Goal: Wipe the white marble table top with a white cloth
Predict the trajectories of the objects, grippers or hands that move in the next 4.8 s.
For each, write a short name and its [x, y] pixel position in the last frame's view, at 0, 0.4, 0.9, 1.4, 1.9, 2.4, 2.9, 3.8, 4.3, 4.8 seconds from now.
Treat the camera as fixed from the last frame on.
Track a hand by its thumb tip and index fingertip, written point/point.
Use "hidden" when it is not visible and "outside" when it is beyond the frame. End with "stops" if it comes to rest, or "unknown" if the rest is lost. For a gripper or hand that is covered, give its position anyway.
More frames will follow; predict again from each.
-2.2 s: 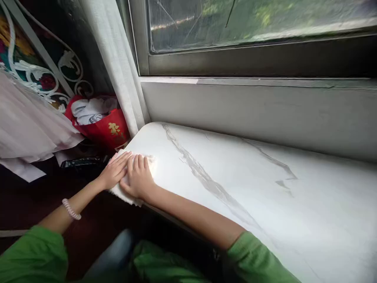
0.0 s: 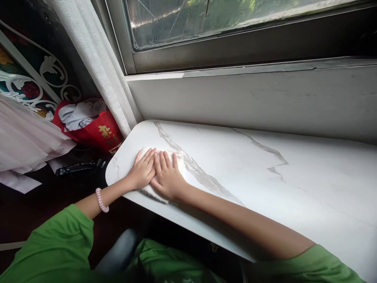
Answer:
white cloth: [158, 174] [171, 135] [174, 134] [195, 190] [207, 195] [213, 139] [212, 138] [254, 221] [258, 187] [252, 141]
left hand: [155, 167]/[159, 153] [169, 130]/[171, 123] [173, 129]/[175, 123] [200, 187]/[199, 164] [212, 193]/[208, 169] [212, 135]/[213, 125] [214, 134]/[214, 124] [268, 224]/[257, 190] [262, 182]/[258, 160] [256, 134]/[255, 125]
right hand: [150, 178]/[154, 156] [163, 136]/[169, 124] [170, 134]/[173, 122] [195, 196]/[192, 167] [212, 192]/[208, 167] [215, 134]/[211, 123] [217, 134]/[214, 124] [264, 223]/[267, 195] [264, 180]/[255, 156] [260, 134]/[251, 123]

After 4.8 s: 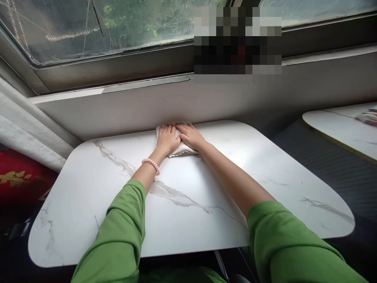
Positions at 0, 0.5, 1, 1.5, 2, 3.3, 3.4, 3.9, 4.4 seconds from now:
white cloth: [178, 140] [182, 146] [230, 199] [238, 203] [211, 148] [273, 197] [283, 202] [282, 199] [260, 152]
left hand: [178, 135]/[176, 127] [182, 143]/[177, 132] [238, 197]/[221, 172] [246, 202]/[230, 176] [213, 143]/[207, 131] [285, 194]/[261, 168] [293, 199]/[269, 172] [292, 196]/[272, 169] [264, 148]/[252, 134]
right hand: [181, 134]/[174, 126] [184, 142]/[177, 132] [236, 195]/[225, 173] [244, 200]/[231, 176] [214, 142]/[204, 132] [282, 191]/[261, 168] [290, 196]/[269, 172] [288, 192]/[270, 166] [264, 147]/[247, 134]

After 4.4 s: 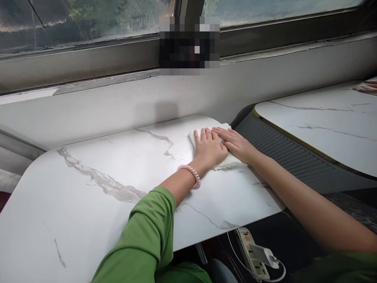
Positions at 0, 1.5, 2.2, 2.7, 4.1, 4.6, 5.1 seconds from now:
white cloth: [219, 146] [247, 185] [238, 188] [189, 140] [208, 202] [162, 159] [148, 140]
left hand: [221, 143]/[212, 130] [256, 182]/[239, 161] [245, 184]/[230, 161] [191, 137]/[185, 127] [215, 201]/[203, 176] [160, 155]/[159, 142] [146, 135]/[146, 127]
right hand: [222, 141]/[208, 130] [255, 181]/[238, 162] [244, 180]/[225, 161] [193, 135]/[184, 127] [215, 198]/[201, 175] [164, 154]/[159, 142] [151, 135]/[147, 126]

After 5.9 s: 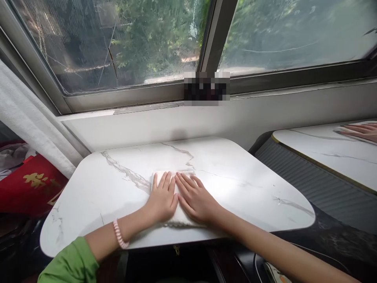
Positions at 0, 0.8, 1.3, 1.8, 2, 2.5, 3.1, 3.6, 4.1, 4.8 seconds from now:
white cloth: [176, 197] [155, 176] [145, 158] [149, 189] [147, 218] [134, 187] [127, 159] [128, 172] [105, 227] [104, 168]
left hand: [177, 193]/[175, 178] [152, 167]/[153, 159] [142, 152]/[146, 148] [145, 178]/[149, 171] [144, 205]/[148, 190] [130, 178]/[133, 170] [124, 152]/[127, 150] [125, 165]/[129, 160] [99, 217]/[107, 201] [101, 161]/[105, 156]
right hand: [178, 195]/[173, 178] [154, 169]/[153, 160] [146, 154]/[145, 147] [148, 183]/[148, 170] [146, 212]/[143, 191] [131, 183]/[131, 170] [126, 156]/[126, 148] [126, 168]/[129, 157] [100, 226]/[103, 201] [101, 163]/[105, 154]

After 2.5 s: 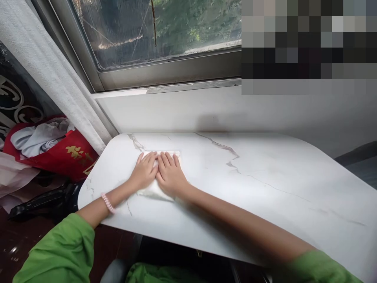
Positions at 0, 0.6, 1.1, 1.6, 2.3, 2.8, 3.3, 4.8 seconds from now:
white cloth: [158, 175] [153, 144] [153, 158] [129, 208] [129, 149] [128, 144] [107, 177] [134, 146]
left hand: [155, 165]/[159, 157] [151, 136]/[154, 135] [151, 150]/[156, 145] [124, 197]/[132, 183] [127, 142]/[131, 137] [125, 138]/[130, 133] [103, 171]/[109, 161] [129, 140]/[133, 135]
right hand: [157, 170]/[157, 156] [153, 140]/[153, 131] [152, 153]/[156, 142] [124, 205]/[128, 183] [128, 144]/[132, 136] [125, 140]/[130, 132] [103, 176]/[109, 161] [132, 143]/[132, 136]

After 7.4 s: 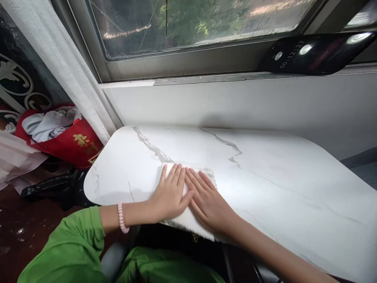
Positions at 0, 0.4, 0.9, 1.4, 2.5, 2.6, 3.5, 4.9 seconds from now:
white cloth: [187, 199] [197, 213] [198, 147] [199, 140] [233, 187] [233, 174] [228, 150] [251, 140]
left hand: [194, 192]/[189, 170] [204, 211]/[200, 181] [197, 141]/[196, 131] [198, 132]/[200, 125] [234, 181]/[234, 165] [232, 166]/[235, 155] [227, 144]/[225, 135] [252, 135]/[246, 126]
right hand: [186, 196]/[182, 172] [195, 210]/[193, 183] [200, 142]/[196, 133] [202, 134]/[204, 125] [234, 182]/[236, 160] [234, 168]/[234, 150] [230, 147]/[227, 136] [253, 135]/[248, 125]

